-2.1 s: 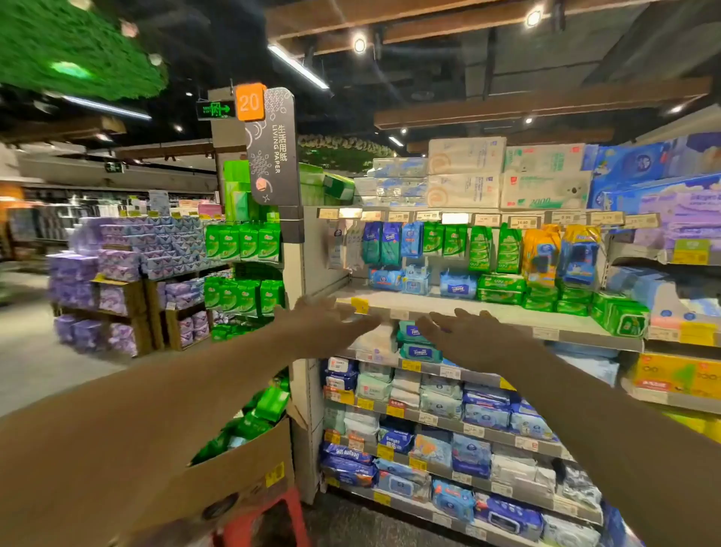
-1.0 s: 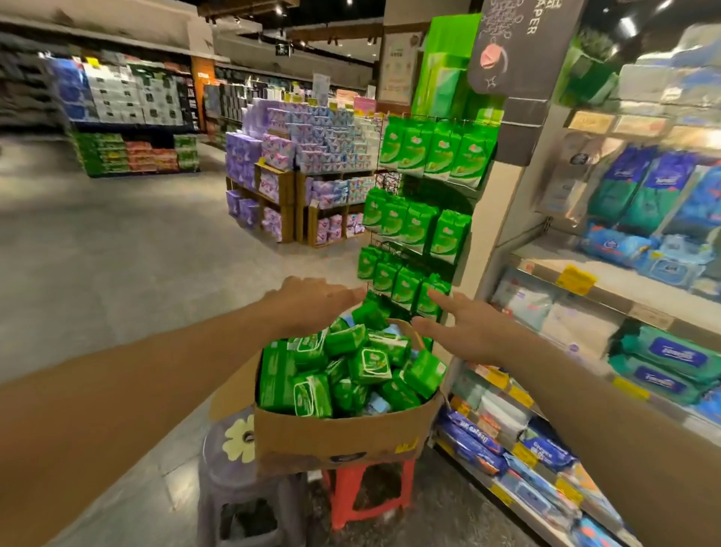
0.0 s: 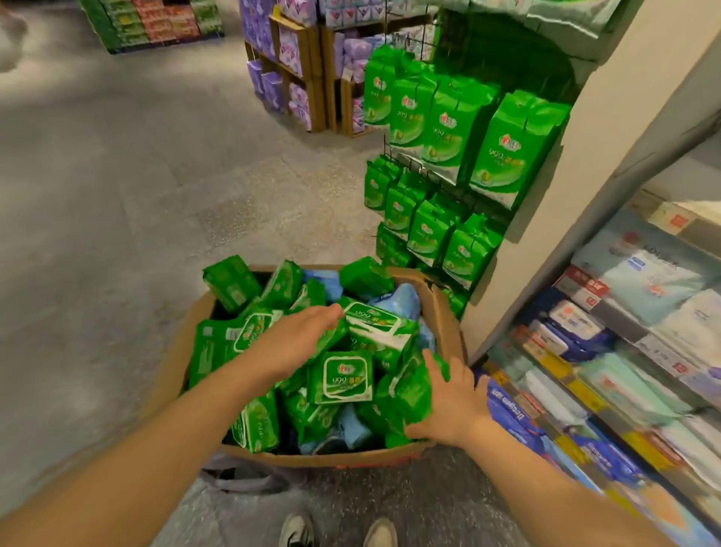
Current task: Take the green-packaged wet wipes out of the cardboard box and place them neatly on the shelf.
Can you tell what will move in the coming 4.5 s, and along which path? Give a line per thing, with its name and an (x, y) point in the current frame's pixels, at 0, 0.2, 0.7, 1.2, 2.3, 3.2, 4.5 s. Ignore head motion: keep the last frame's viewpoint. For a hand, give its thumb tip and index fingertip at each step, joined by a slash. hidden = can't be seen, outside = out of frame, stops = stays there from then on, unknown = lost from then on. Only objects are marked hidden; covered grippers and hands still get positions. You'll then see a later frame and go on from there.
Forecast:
green wet wipes pack: (419, 389) (419, 380) (312, 355) (229, 396) (217, 426) (181, 439) (511, 501)
green wet wipes pack: (342, 378) (342, 378) (338, 379) (333, 380) (183, 391) (159, 427) (500, 482)
green wet wipes pack: (327, 333) (327, 333) (327, 333) (327, 333) (291, 335) (168, 388) (478, 407)
green wet wipes pack: (255, 332) (255, 332) (255, 332) (255, 332) (255, 332) (255, 332) outside
left hand: (339, 304)/(346, 312) (319, 329)/(332, 337) (274, 352)/(314, 357) (205, 387)/(215, 375) (162, 387)/(198, 370) (89, 371)/(175, 365) (424, 390)/(504, 411)
right hand: (403, 431)/(429, 348) (403, 405)/(435, 348) (331, 349)/(299, 352) (346, 411)/(340, 343) (243, 363)/(294, 319) (108, 373)/(110, 316) outside

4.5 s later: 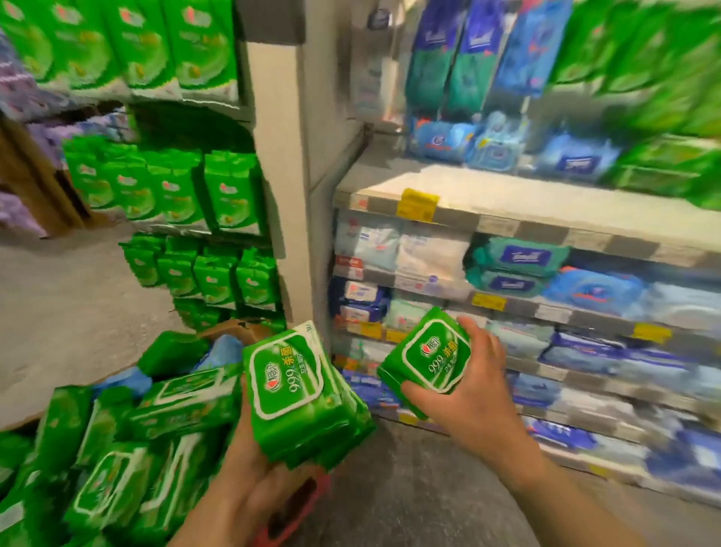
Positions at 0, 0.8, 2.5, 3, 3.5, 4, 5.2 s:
green wet wipes pack: (340, 434) outside hidden outside outside outside outside
green wet wipes pack: (321, 426) (711, 336) hidden outside outside outside outside
green wet wipes pack: (293, 389) (697, 287) hidden outside outside outside outside
green wet wipes pack: (428, 359) outside outside outside stops
left hand: (240, 405)/(301, 377) (657, 278)/outside unknown
right hand: (405, 390)/(453, 317) outside outside outside outside outside outside

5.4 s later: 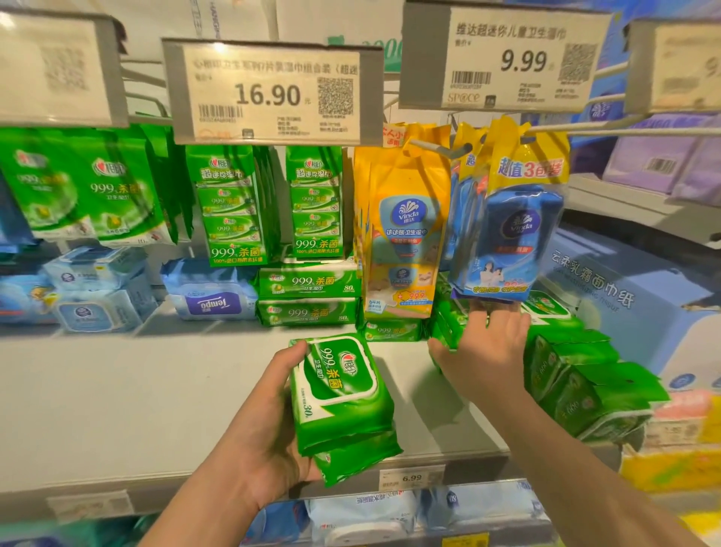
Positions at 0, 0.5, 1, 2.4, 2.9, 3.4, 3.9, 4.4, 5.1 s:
green wet wipes pack: (356, 455) (326, 400) (313, 401) (341, 396) (396, 368) (394, 339) (395, 336) (406, 336) hidden
green wet wipes pack: (340, 389) (365, 389) (403, 376) (401, 354) (401, 354) (401, 354) (401, 354) (401, 354) hidden
green wet wipes pack: (464, 320) (480, 323) (480, 323) (480, 323) (480, 323) (480, 323) (480, 323) (480, 323) hidden
left hand: (317, 344)/(357, 373) (348, 348)/(347, 364) (311, 376)/(293, 361) (325, 359)/(332, 358) (370, 367)/(366, 362) (395, 369)/(362, 331) (371, 342)/(354, 314) (390, 339)/(362, 316) outside
right hand: (435, 347)/(477, 322) (331, 394)/(357, 334) (391, 393)/(421, 341) (371, 351)/(366, 354) (406, 353)/(417, 355) (391, 344)/(426, 333) (403, 347)/(427, 337) (410, 364)/(435, 338) outside

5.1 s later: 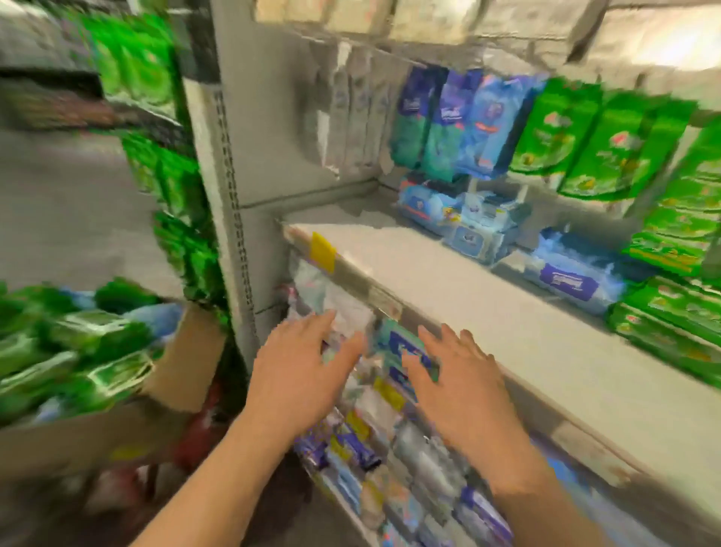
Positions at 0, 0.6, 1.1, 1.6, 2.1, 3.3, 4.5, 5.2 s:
green wet wipes pack: hidden (5, 351) (5, 351) outside outside outside outside outside
left hand: (364, 336)/(340, 312) outside outside outside outside outside outside outside
right hand: (406, 349)/(418, 321) (59, 328)/(111, 302) outside/(14, 297) (4, 366)/outside outside outside outside outside

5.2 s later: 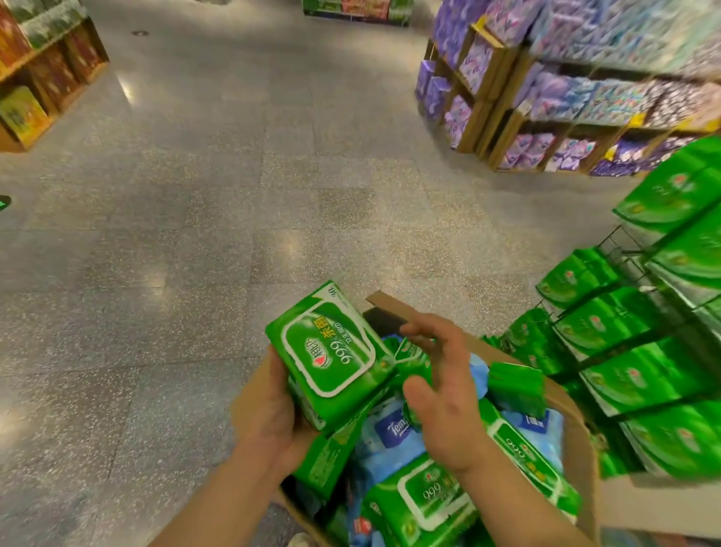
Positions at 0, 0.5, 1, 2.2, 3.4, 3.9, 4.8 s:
green wet wipes pack: (344, 412) (314, 460) hidden hidden hidden hidden hidden
green wet wipes pack: (344, 395) (322, 441) hidden hidden hidden hidden hidden
green wet wipes pack: (330, 352) (326, 384) (467, 459) hidden hidden hidden hidden
green wet wipes pack: (412, 356) (416, 355) (681, 436) hidden hidden hidden hidden
left hand: (297, 332)/(349, 339) (294, 369)/(335, 358) (422, 423)/(468, 442) unknown
right hand: (400, 372)/(408, 322) (409, 341)/(440, 334) (696, 461)/(668, 404) unknown

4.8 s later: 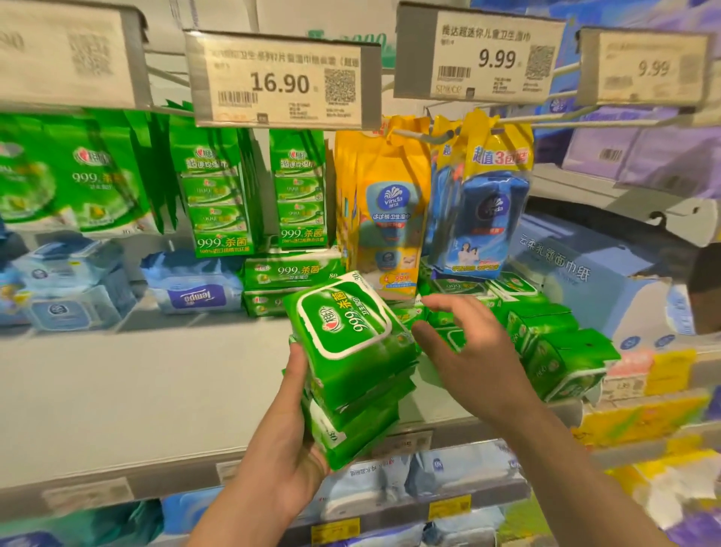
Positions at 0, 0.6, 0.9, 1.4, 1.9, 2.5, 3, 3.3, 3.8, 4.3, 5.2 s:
green wet wipes pack: (358, 434) (372, 472) (355, 451) (323, 433) (333, 430) (363, 400) (371, 377) (369, 373) (385, 373) (392, 343) (406, 334)
green wet wipes pack: (356, 408) (368, 443) (345, 374) (316, 367) (326, 365) (400, 359) (461, 333) (465, 334) (469, 325) (491, 321) (491, 321)
green wet wipes pack: (349, 335) (370, 356) (416, 326) (396, 357) (397, 350) (414, 355) (432, 360) stops
left hand: (305, 338)/(359, 346) (350, 367)/(394, 393) (321, 348)/(366, 367) (281, 343)/(325, 349) (290, 348)/(332, 355) (385, 356)/(391, 354) (370, 347)/(373, 348) (357, 335)/(370, 344) (361, 334)/(376, 344) (373, 336)/(370, 343) (403, 373)/(375, 309)
right hand: (412, 321)/(418, 307) (383, 415)/(366, 284) (404, 376)/(423, 284) (362, 388)/(403, 341) (388, 368)/(417, 354) (365, 386)/(419, 304) (458, 362)/(472, 293) (476, 364)/(456, 297) (477, 334)/(468, 299) (396, 381)/(393, 303) (425, 373)/(419, 311)

